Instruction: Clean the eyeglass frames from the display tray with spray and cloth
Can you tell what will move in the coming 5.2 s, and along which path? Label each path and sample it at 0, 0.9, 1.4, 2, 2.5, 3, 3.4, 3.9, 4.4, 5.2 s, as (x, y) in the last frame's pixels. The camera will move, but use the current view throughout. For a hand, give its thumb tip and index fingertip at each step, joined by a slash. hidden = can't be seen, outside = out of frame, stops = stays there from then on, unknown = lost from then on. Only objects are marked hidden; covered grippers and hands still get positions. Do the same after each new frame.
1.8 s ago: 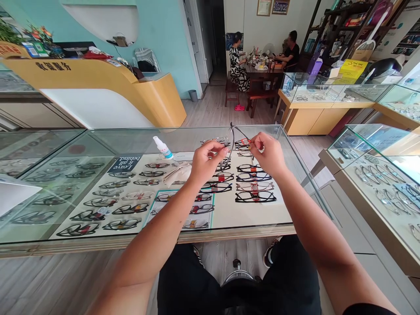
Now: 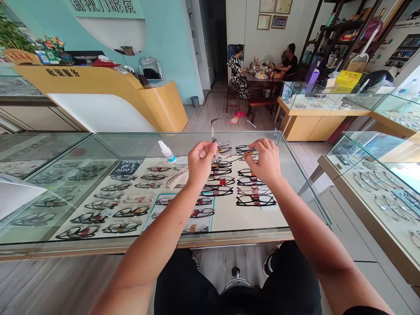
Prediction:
thin-framed eyeglasses with red tag: (223, 138) (221, 140) (227, 152) stops
right hand: (247, 152)/(248, 150) (253, 142)/(245, 147) (254, 149)/(246, 144) (252, 149)/(244, 144) (253, 150)/(245, 147) (251, 150)/(244, 148) (252, 148)/(246, 148) (253, 145)/(253, 145) (253, 149)/(253, 148) (252, 152)/(247, 149)

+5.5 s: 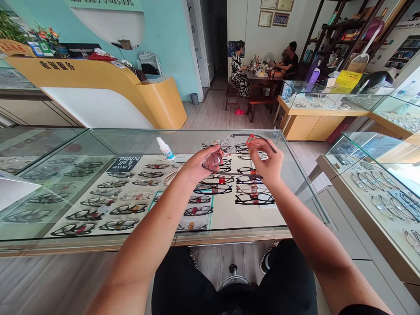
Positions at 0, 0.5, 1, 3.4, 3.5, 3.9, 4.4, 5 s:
thin-framed eyeglasses with red tag: (228, 151) (230, 152) (233, 152) (235, 155) (235, 155) (234, 155) (227, 145) (240, 152)
left hand: (222, 147)/(219, 150) (224, 146)/(220, 152) (226, 148)/(223, 155) (227, 149)/(226, 156) (227, 150)/(226, 156) (227, 148)/(226, 154) (218, 142)/(216, 149) (234, 157)/(228, 157)
right hand: (253, 148)/(248, 146) (254, 148)/(251, 148) (260, 142)/(259, 143) (258, 145)/(253, 141) (258, 144)/(252, 142) (260, 145)/(252, 142) (262, 143)/(255, 145) (233, 168)/(231, 159)

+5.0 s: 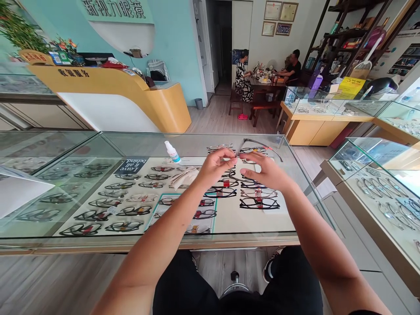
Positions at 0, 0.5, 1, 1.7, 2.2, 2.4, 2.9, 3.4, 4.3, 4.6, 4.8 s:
thin-framed eyeglasses with red tag: (245, 156) (253, 152) (255, 147) (239, 158) (239, 158) (248, 153) (252, 150) stops
small white spray bottle: (173, 152) (173, 152) (173, 147) (214, 156) (219, 155) (223, 157) (226, 159) (183, 145) (175, 151) stops
left hand: (240, 160)/(234, 160) (220, 146)/(217, 141) (188, 148)/(182, 143) (214, 140)/(221, 158) (219, 146)/(224, 159) (225, 150)/(227, 161) (232, 157)/(229, 164) (189, 149)/(186, 145) (190, 171)/(189, 167) (194, 175)/(190, 170) (193, 169)/(188, 168)
right hand: (238, 171)/(236, 162) (240, 162)/(239, 162) (246, 155)/(240, 157) (234, 167)/(227, 173) (235, 167)/(227, 171) (242, 158)/(232, 161) (247, 153)/(235, 156) (250, 152)/(240, 154) (249, 153)/(239, 155) stops

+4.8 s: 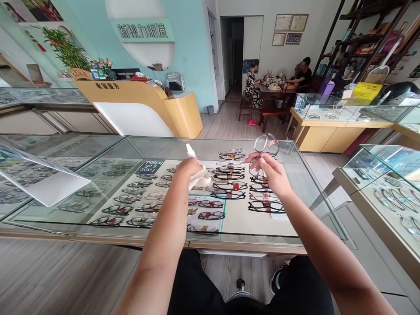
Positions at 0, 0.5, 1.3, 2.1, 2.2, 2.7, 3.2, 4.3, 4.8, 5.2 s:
thin-framed eyeglasses with red tag: (263, 154) (262, 154) (250, 161) (247, 164) (247, 164) (245, 166) (245, 167) (244, 163) stops
cream cleaning cloth: (201, 179) (204, 151) (245, 151) (245, 153) (244, 154) (246, 158) (246, 160) (250, 156) stops
left hand: (205, 171)/(201, 170) (200, 144)/(196, 145) (237, 151)/(230, 154) (246, 158)/(234, 153) (246, 158)/(240, 156) (244, 159)/(241, 161) (245, 162)/(242, 161) (243, 156)/(237, 155) (248, 164)/(244, 152) (249, 164)/(238, 155)
right hand: (259, 156)/(248, 160) (259, 157)/(249, 164) (248, 166)/(240, 176) (245, 170)/(239, 182) (245, 170)/(240, 183) (246, 170)/(240, 179) (252, 168)/(251, 179) (242, 169)/(241, 172) (248, 166)/(245, 171) (250, 166)/(246, 171)

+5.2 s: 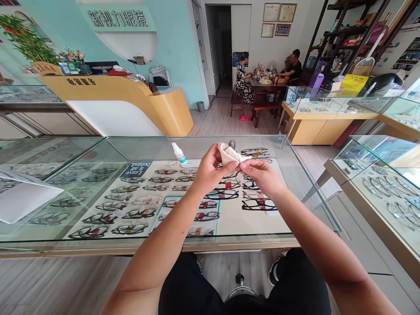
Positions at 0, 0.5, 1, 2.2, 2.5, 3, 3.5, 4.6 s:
left hand: (239, 163)/(229, 153) (239, 162)/(237, 153) (239, 161)/(232, 163) (240, 162)/(226, 154) (239, 161)/(223, 152) (241, 163)/(227, 147) (238, 161)/(229, 147) (243, 169)/(236, 162)
right hand: (240, 165)/(237, 170) (240, 164)/(235, 173) (236, 168)/(232, 177) (242, 161)/(237, 171) (242, 160)/(238, 171) (241, 162)/(239, 172) (241, 163)/(238, 173) (239, 166)/(237, 178)

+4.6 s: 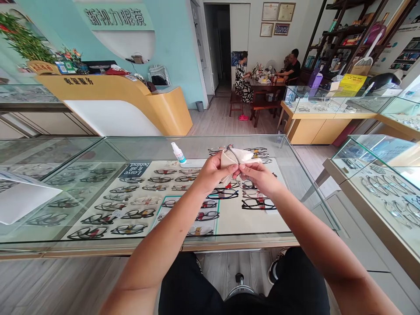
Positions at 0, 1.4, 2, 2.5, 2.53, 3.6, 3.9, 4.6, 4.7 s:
thin-framed eyeglasses with red tag: (236, 163) (234, 163) (233, 162) (250, 149) (251, 150) (241, 154) (240, 155) (245, 154) (244, 154)
cream cleaning cloth: (235, 158) (233, 161) (234, 161) (228, 159) (230, 158) (240, 181) (240, 182) (244, 175) (244, 175)
left hand: (242, 169)/(236, 162) (229, 152)/(229, 164) (240, 161)/(232, 163) (220, 146)/(221, 162) (221, 147)/(221, 163) (248, 167)/(236, 181) (251, 173)/(242, 178) (251, 175)/(251, 168) (251, 175)/(251, 167)
right hand: (239, 165)/(236, 177) (237, 166)/(235, 177) (237, 166)/(234, 177) (253, 152)/(248, 158) (256, 150)/(250, 156) (246, 157)/(240, 166) (245, 158)/(240, 168) (250, 153)/(244, 163) (250, 153)/(244, 163)

